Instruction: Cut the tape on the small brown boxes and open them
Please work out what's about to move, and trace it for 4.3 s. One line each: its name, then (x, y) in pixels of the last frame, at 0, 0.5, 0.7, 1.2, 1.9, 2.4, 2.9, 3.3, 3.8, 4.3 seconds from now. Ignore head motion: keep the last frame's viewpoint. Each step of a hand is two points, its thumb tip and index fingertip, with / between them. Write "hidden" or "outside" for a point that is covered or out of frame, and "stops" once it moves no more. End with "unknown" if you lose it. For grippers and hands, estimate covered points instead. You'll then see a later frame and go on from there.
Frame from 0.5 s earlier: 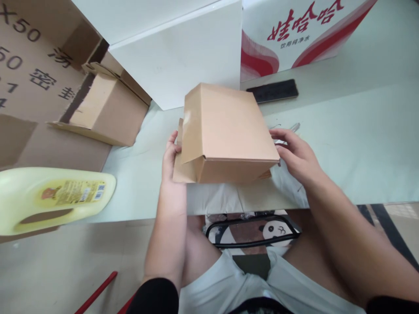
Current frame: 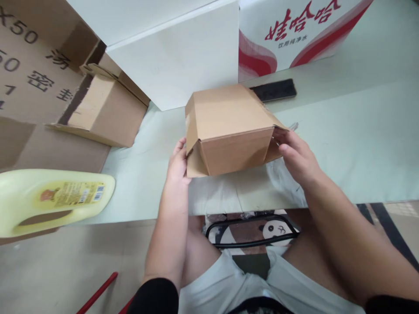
small brown cardboard box: (230, 131) (232, 131) (232, 130) (232, 128) (232, 137) (224, 163) (220, 156) (219, 154) (221, 154) (216, 134)
left hand: (195, 145)/(191, 138) (188, 142)/(192, 144) (185, 143)/(188, 147) (196, 142)/(194, 142) (175, 146)/(177, 147) unknown
right hand: (274, 144)/(262, 134) (257, 152)/(263, 134) (262, 147)/(274, 131) (265, 142)/(276, 134) (272, 144)/(268, 130) (267, 155)/(259, 142) (264, 151)/(263, 138) (262, 148)/(265, 135) (263, 148)/(265, 135) (273, 137)/(280, 128)

